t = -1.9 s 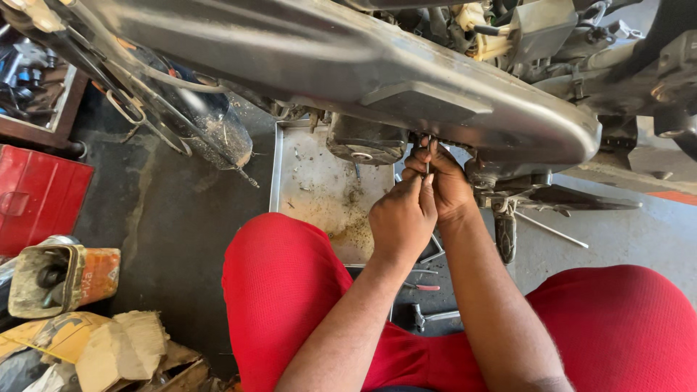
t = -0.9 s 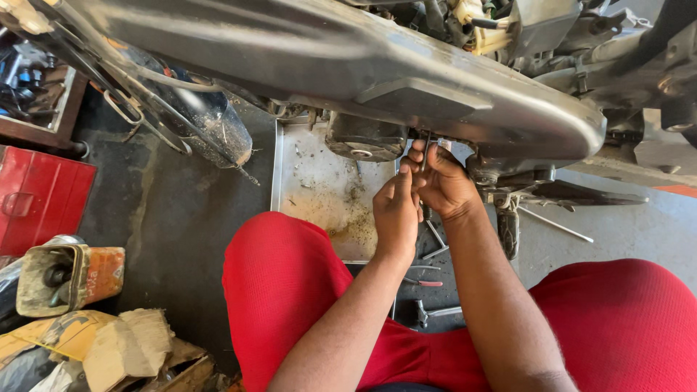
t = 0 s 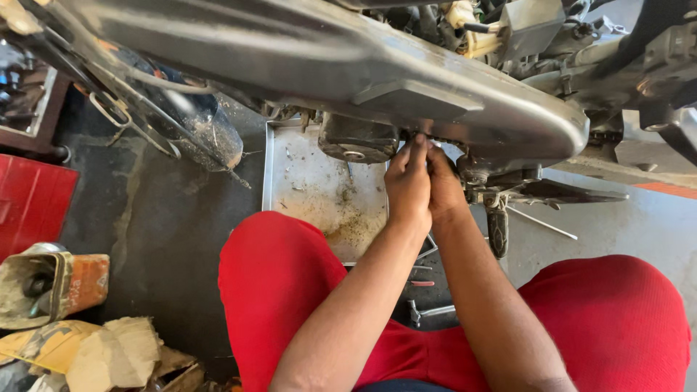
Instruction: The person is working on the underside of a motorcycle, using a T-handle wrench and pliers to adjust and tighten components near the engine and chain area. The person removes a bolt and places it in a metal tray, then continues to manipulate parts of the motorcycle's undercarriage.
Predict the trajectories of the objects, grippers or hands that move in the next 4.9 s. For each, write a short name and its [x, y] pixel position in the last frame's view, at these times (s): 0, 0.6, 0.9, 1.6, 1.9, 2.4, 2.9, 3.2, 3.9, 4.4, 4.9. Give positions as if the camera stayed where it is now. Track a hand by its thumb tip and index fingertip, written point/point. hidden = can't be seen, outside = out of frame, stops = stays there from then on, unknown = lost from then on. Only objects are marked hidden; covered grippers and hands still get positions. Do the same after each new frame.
small L-shaped hex key: hidden hidden hidden [433, 167] [433, 170] [422, 161] [420, 169] [427, 154] [423, 170] hidden hidden
left hand: [417, 146]/[425, 143] [406, 161]/[414, 162] [352, 178]/[359, 178] [457, 180]/[429, 168] [450, 178]/[416, 182] [408, 163]/[419, 179] [408, 167]/[407, 185] [431, 171]/[423, 188] [425, 173]/[430, 173] [409, 179]/[420, 172] [389, 142]/[398, 147]
right hand: [431, 145]/[418, 144] [418, 169]/[419, 175] [431, 155]/[426, 162] [436, 144]/[427, 150] [437, 141]/[427, 147] [432, 156]/[421, 148] [426, 152]/[418, 153] [429, 148]/[420, 153] [425, 145]/[421, 157] [421, 143]/[414, 163] [413, 132]/[407, 136]

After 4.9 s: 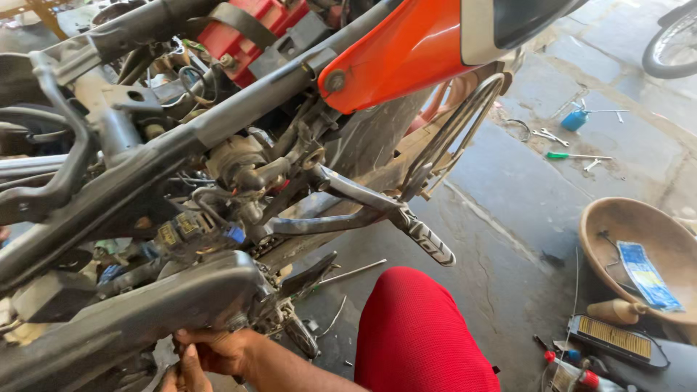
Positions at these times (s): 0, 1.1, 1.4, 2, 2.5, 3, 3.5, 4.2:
left hand: [170, 334]/[185, 329] [184, 353]/[212, 357] [195, 343]/[213, 352] [189, 352]/[208, 360] [175, 362]/[196, 355] [182, 351]/[201, 349] [176, 364]/[191, 364] [196, 322]/[203, 336]
right hand: [165, 326]/[165, 331] [201, 319]/[205, 337] [196, 322]/[198, 332] [198, 324]/[196, 342] [198, 321]/[197, 328] [202, 323]/[194, 334] [196, 322]/[198, 334] [220, 327]/[206, 338]

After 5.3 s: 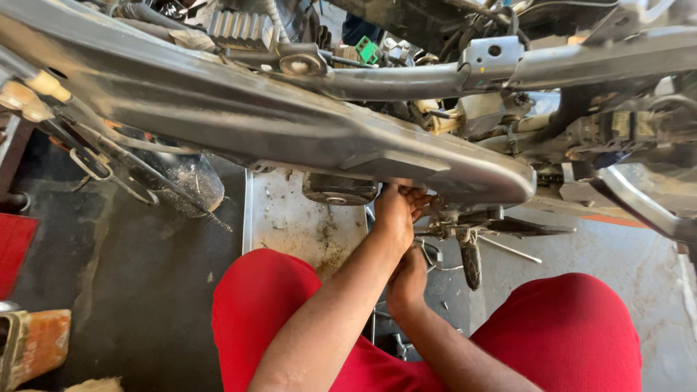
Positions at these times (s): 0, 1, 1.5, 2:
left hand: [401, 177]/[412, 186] [389, 245]/[371, 248] [366, 228]/[346, 231] [363, 228]/[353, 228]
right hand: [408, 246]/[398, 242] [362, 260]/[362, 262] [420, 182]/[401, 185] [429, 169]/[406, 185]

